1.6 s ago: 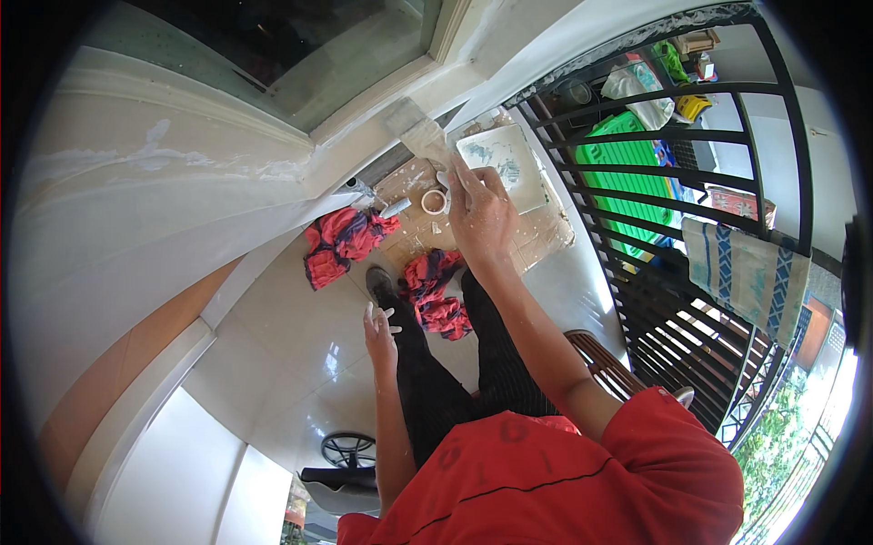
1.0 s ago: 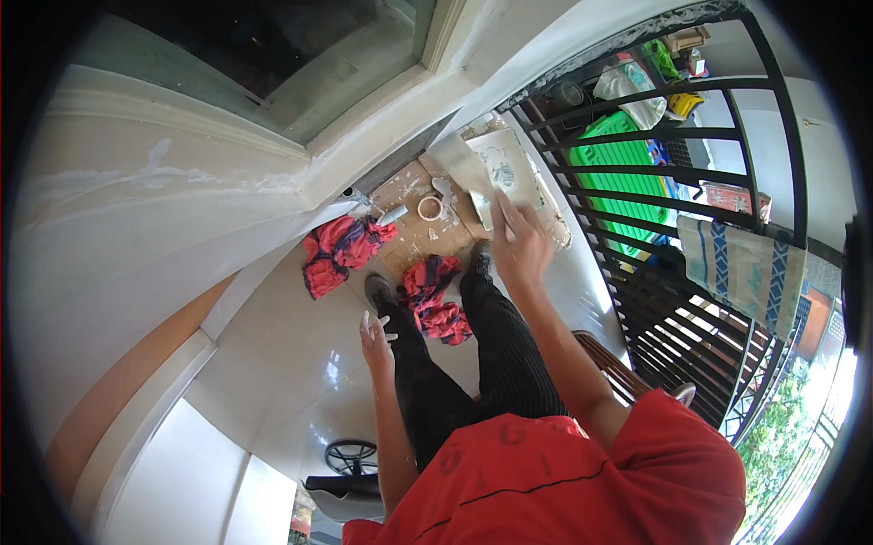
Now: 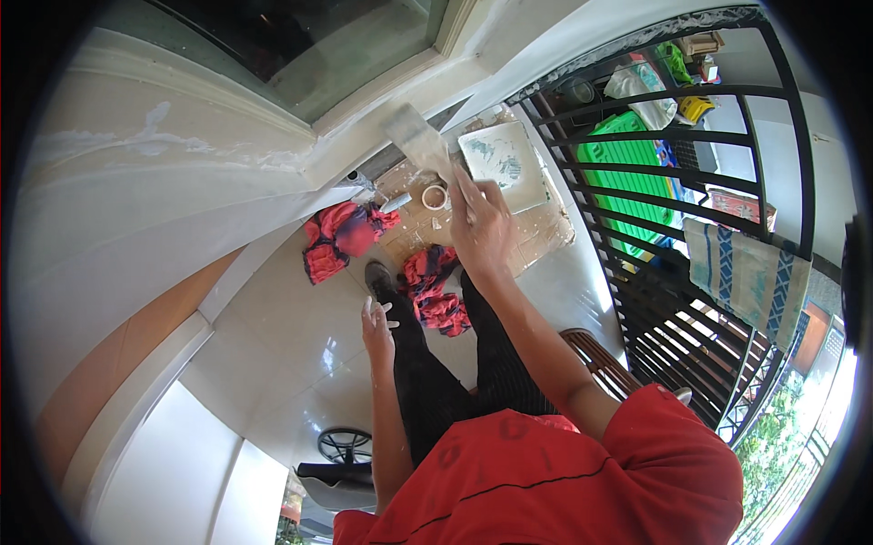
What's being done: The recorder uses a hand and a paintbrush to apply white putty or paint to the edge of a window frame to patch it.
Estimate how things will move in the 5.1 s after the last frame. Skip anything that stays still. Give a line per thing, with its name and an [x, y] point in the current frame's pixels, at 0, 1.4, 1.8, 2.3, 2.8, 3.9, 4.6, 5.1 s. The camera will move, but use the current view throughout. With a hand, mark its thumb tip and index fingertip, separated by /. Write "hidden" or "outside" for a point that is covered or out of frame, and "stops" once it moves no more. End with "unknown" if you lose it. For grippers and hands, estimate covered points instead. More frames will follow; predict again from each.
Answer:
paint-covered flat paintbrush: [428, 150] [424, 137] [461, 136] [488, 138] [485, 120] [499, 230] [358, 190] [406, 246]
right hand: [459, 190]/[461, 174] [458, 176]/[459, 157] [490, 173]/[494, 157] [521, 176]/[524, 162] [515, 159]/[518, 145] [519, 260]/[523, 245] [395, 228]/[397, 208] [436, 281]/[437, 262]

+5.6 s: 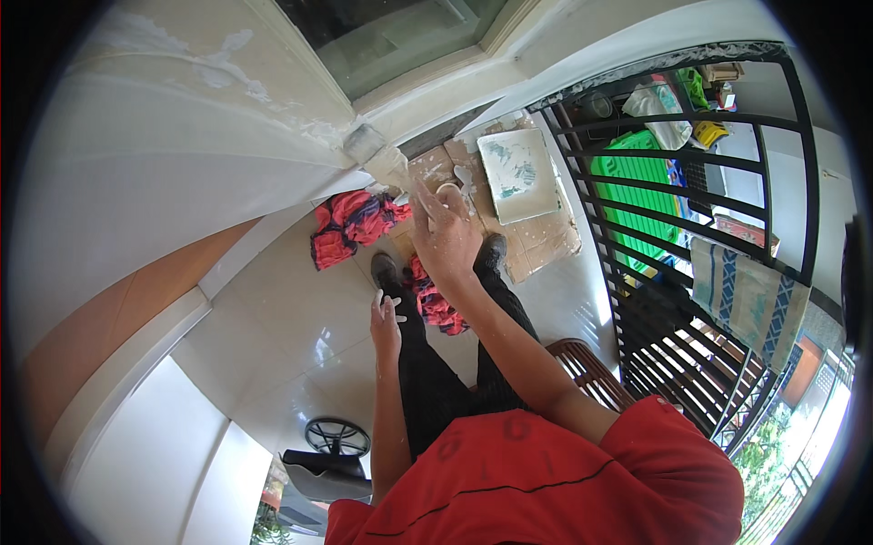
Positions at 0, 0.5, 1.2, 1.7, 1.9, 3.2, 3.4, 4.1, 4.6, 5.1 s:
paint-covered flat paintbrush: [387, 166] [411, 156] [449, 181] [468, 186] [468, 146] [526, 151] [524, 109] [529, 118] [526, 113] [527, 99]
right hand: [423, 207]/[426, 189] [443, 198]/[447, 181] [475, 216]/[480, 199] [493, 218]/[496, 202] [498, 190]/[502, 173] [549, 185]/[553, 172] [549, 151]/[552, 139] [552, 155]/[555, 141] [549, 154]/[552, 141] [553, 141]/[557, 128]

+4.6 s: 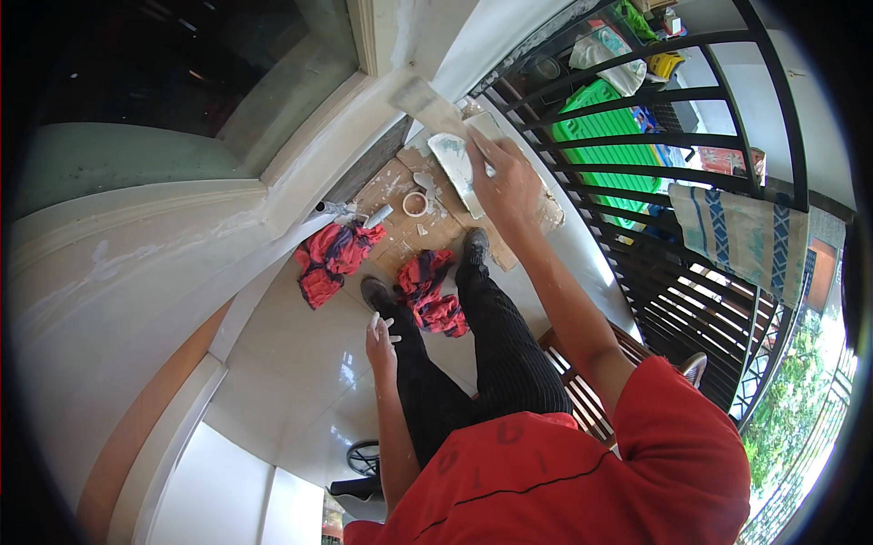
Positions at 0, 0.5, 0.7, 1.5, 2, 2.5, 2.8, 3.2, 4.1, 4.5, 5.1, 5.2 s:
paint-covered flat paintbrush: [441, 116] [436, 101] [457, 125] [458, 125] [471, 135] [427, 105] [456, 139] [415, 120] [505, 207] [486, 191] [511, 201] [512, 197]
left hand: [379, 321]/[378, 313] [379, 320]/[378, 312] [379, 321]/[377, 312] [380, 323]/[379, 315] [378, 322]/[376, 315] [379, 322]/[378, 314] [379, 324]/[378, 315] [379, 323]/[378, 315] [425, 317]/[420, 313] [434, 327]/[427, 327] [422, 310]/[416, 306] [416, 313]/[410, 309]
right hand: [478, 151]/[477, 135] [477, 136]/[478, 120] [489, 158]/[491, 143] [489, 158]/[490, 142] [501, 164]/[502, 150] [464, 141]/[464, 126] [489, 174]/[490, 159] [455, 152]/[454, 136] [511, 219]/[508, 220] [487, 204]/[485, 206] [520, 220]/[513, 227] [521, 217]/[512, 222]

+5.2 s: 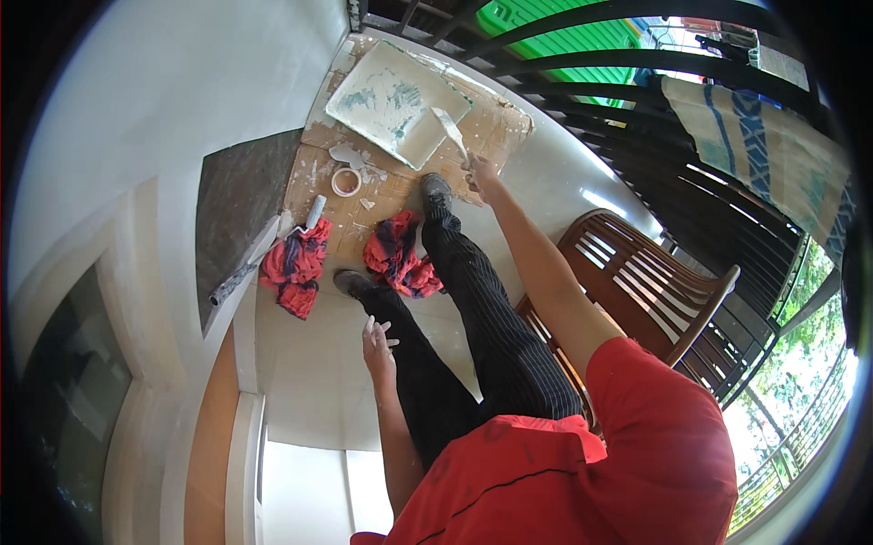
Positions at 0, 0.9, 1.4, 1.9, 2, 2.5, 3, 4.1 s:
paint-covered flat paintbrush: [452, 131] [396, 134] [179, 228] [181, 231] [178, 220] [195, 205] [198, 206] [193, 266]
left hand: [376, 326]/[374, 316] [361, 343]/[359, 330] [353, 359]/[350, 345] stops
right hand: [470, 152]/[463, 160] [444, 175]/[427, 180] [248, 240]/[222, 220] [247, 243]/[220, 223] [242, 233]/[220, 212] [261, 222]/[237, 198] [263, 223]/[240, 201] [257, 278]/[228, 258]

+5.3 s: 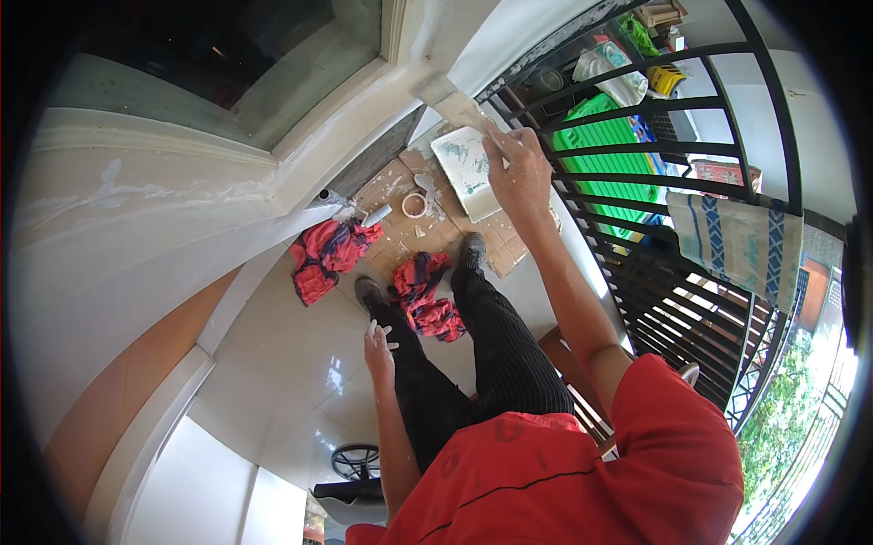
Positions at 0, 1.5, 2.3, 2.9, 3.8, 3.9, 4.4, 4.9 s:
paint-covered flat paintbrush: [458, 109] [385, 147] [422, 122] [445, 98] [397, 134] [382, 141] [389, 159] [397, 156]
right hand: [493, 145]/[492, 126] [431, 183]/[424, 160] [461, 159]/[456, 138] [481, 134]/[478, 113] [447, 168]/[441, 143] [427, 178]/[420, 153] [431, 201]/[425, 177] [439, 198]/[435, 173]

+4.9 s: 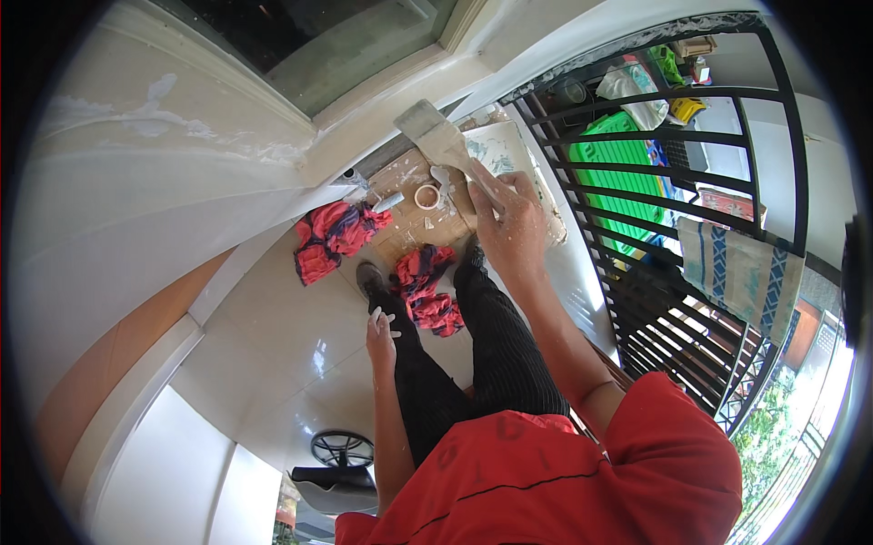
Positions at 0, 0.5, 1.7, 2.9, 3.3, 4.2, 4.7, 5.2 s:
paint-covered flat paintbrush: [443, 143] [404, 167] [448, 137] [362, 173] [358, 179] [364, 185] [357, 192] [374, 193]
right hand: [479, 192]/[479, 166] [444, 210]/[438, 184] [483, 184]/[483, 160] [397, 221]/[393, 194] [399, 226]/[391, 195] [407, 230]/[399, 200] [402, 239]/[391, 208] [421, 235]/[411, 207]

